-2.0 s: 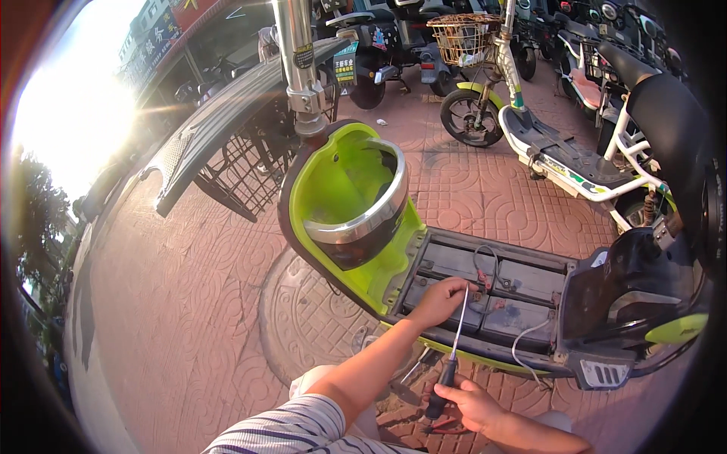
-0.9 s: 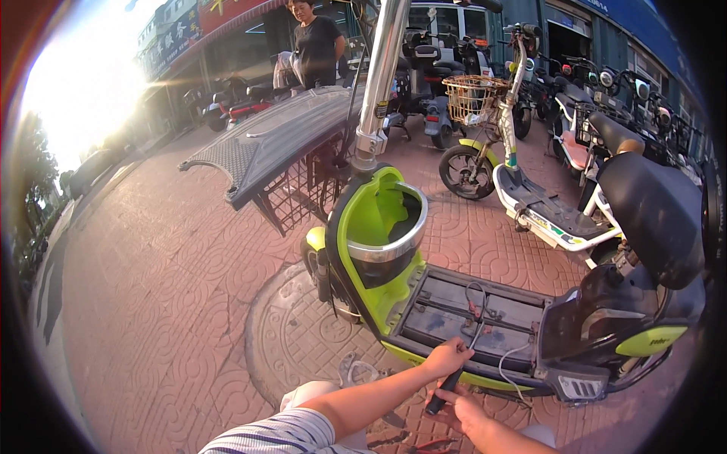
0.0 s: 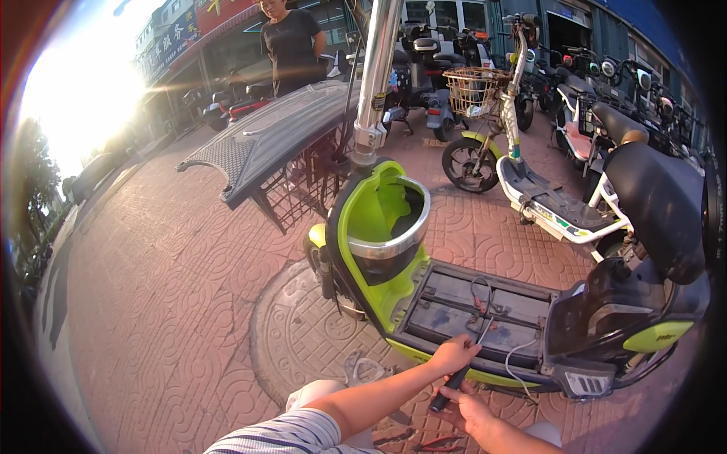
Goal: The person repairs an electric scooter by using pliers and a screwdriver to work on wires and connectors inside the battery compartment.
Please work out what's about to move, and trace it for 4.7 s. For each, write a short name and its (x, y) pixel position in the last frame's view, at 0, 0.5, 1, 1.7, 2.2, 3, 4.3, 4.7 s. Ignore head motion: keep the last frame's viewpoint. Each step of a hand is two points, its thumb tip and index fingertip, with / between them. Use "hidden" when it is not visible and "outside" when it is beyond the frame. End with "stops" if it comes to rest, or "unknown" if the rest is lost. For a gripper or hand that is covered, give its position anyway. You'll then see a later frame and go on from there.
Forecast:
black-handled screwdriver: (459, 375) (460, 375) (456, 360) (407, 412) (406, 405) (404, 393) stops
green-handled screwdriver: (411, 380) (411, 380) (411, 380) (411, 380) (411, 380) hidden (550, 304) (518, 309)
left hand: (480, 347)/(470, 348) (481, 349)/(469, 351) (481, 357)/(467, 353) (392, 367)/(390, 367) (456, 390)/(457, 393) (450, 327)/(452, 318) (464, 347)/(475, 328) (465, 346)/(476, 329)
right hand: (444, 390)/(447, 383) (444, 391)/(447, 385) (445, 387)/(448, 371) (430, 450)/(427, 439) (415, 414)/(416, 407) (417, 387)/(421, 380) (556, 324)/(559, 322) (514, 323)/(520, 325)

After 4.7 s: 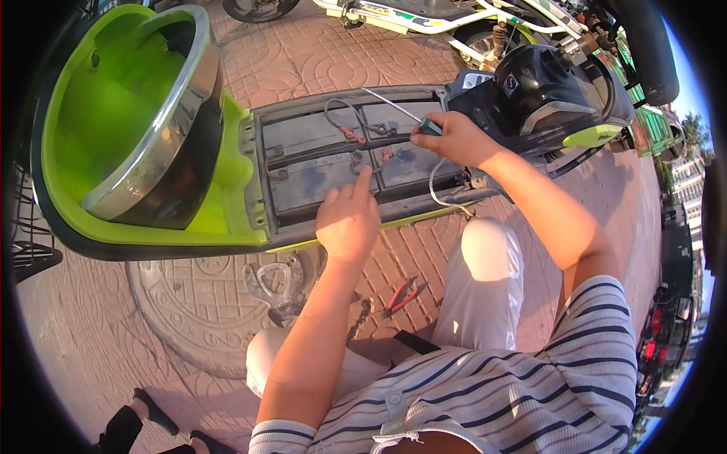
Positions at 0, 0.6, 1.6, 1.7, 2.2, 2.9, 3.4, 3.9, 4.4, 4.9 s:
green-handled screwdriver: (423, 124) (400, 133) (412, 117) (432, 124) (441, 134) (438, 132) (432, 130) (432, 132) (409, 120) (401, 118)
right hand: (415, 142)/(420, 140) (397, 153)/(395, 147) (419, 132)/(418, 116) (441, 138)/(434, 122) (454, 147)/(450, 129) (449, 143)/(444, 126) (444, 141)/(441, 124) (441, 142)/(440, 128) (418, 123)/(418, 109) (409, 118)/(410, 104)

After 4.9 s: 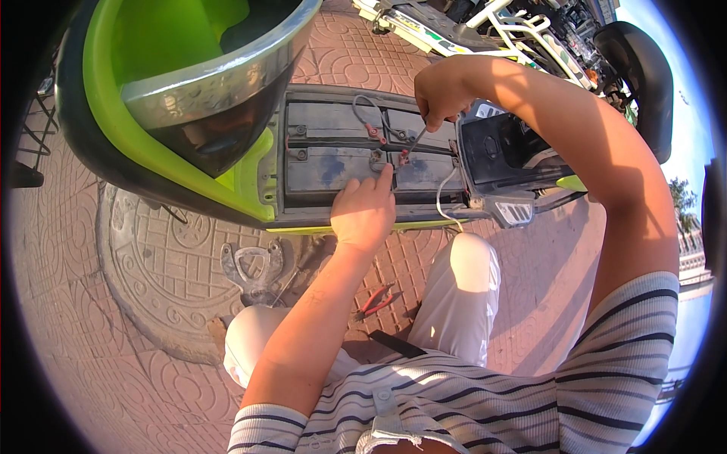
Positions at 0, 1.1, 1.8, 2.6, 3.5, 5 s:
green-handled screwdriver: (424, 129) (438, 138) (413, 143) (432, 128) (440, 135) (435, 130)
right hand: (434, 130)/(435, 119) (431, 141)/(448, 148) (433, 142)/(429, 121) (446, 132)/(448, 115) (445, 126)/(455, 107) (444, 114)/(457, 108)

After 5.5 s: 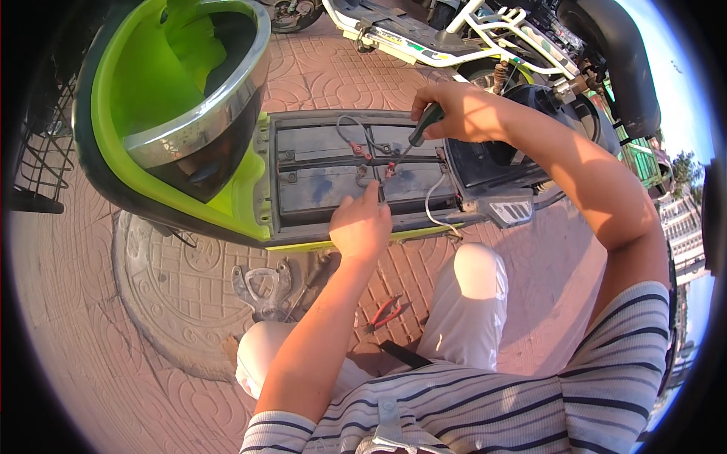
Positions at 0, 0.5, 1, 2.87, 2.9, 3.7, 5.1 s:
green-handled screwdriver: (415, 140) (416, 140) (415, 145) (425, 124) (424, 124) (409, 122) (426, 126)
short black battery wire with red terminal: (381, 183) (381, 183) (381, 183) (383, 198) (382, 198) (380, 199) (385, 186)
left hand: (380, 208)/(375, 184) (380, 208)/(377, 181) (381, 209)/(378, 183) (387, 198)/(377, 202) (387, 198)/(378, 202) (403, 200)/(380, 205) (396, 195)/(384, 192)
right hand: (426, 132)/(428, 116) (431, 134)/(438, 117) (416, 134)/(430, 120) (437, 117)/(440, 108) (437, 117)/(440, 108) (423, 116)/(430, 108) (437, 113)/(448, 115)

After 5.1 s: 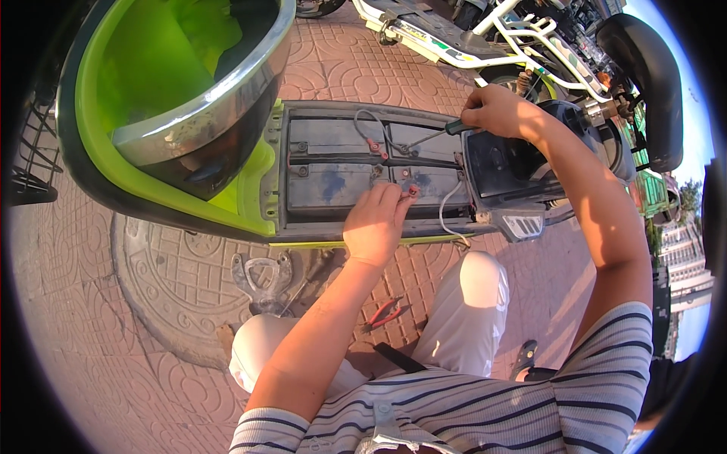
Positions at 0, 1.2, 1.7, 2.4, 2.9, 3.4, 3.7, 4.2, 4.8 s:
green-handled screwdriver: (449, 129) (427, 128) (436, 129) (433, 133) (437, 135) (425, 128) (429, 129) (434, 118) (425, 126)
left hand: (410, 199)/(398, 194) (411, 199)/(387, 208) (415, 199)/(390, 208) stops
right hand: (462, 118)/(472, 121) (428, 130)/(447, 128) (446, 138)/(451, 133) (437, 138)/(450, 138) (444, 148)/(452, 147) (446, 130)/(441, 121) (454, 130)/(443, 121) (442, 131)/(434, 116) (431, 138)/(427, 123)

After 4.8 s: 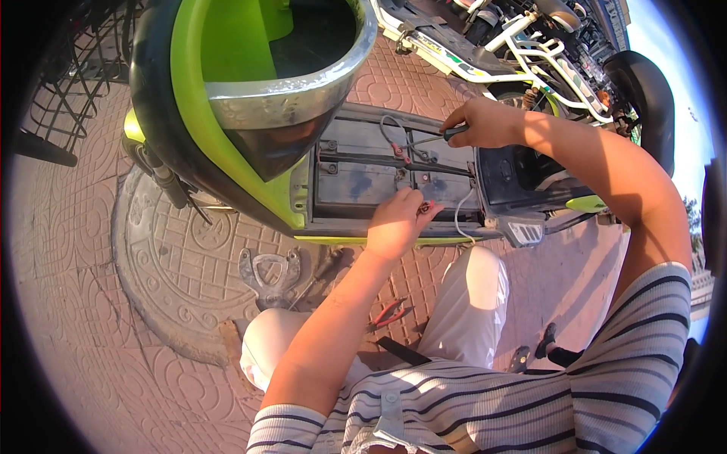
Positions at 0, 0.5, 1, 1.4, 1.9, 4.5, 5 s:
green-handled screwdriver: (446, 135) (438, 134) (430, 128) (433, 131) (408, 137) hidden hidden
left hand: (438, 209)/(415, 209) (437, 207)/(415, 208) (437, 202)/(416, 207) (442, 203)/(424, 204) (439, 208)/(418, 209) (438, 192)/(428, 189) (441, 198)/(430, 194)
right hand: (453, 146)/(447, 133) (444, 141)/(445, 138) (423, 130)/(435, 142) (428, 135)/(442, 143) (425, 124)/(422, 118) unknown

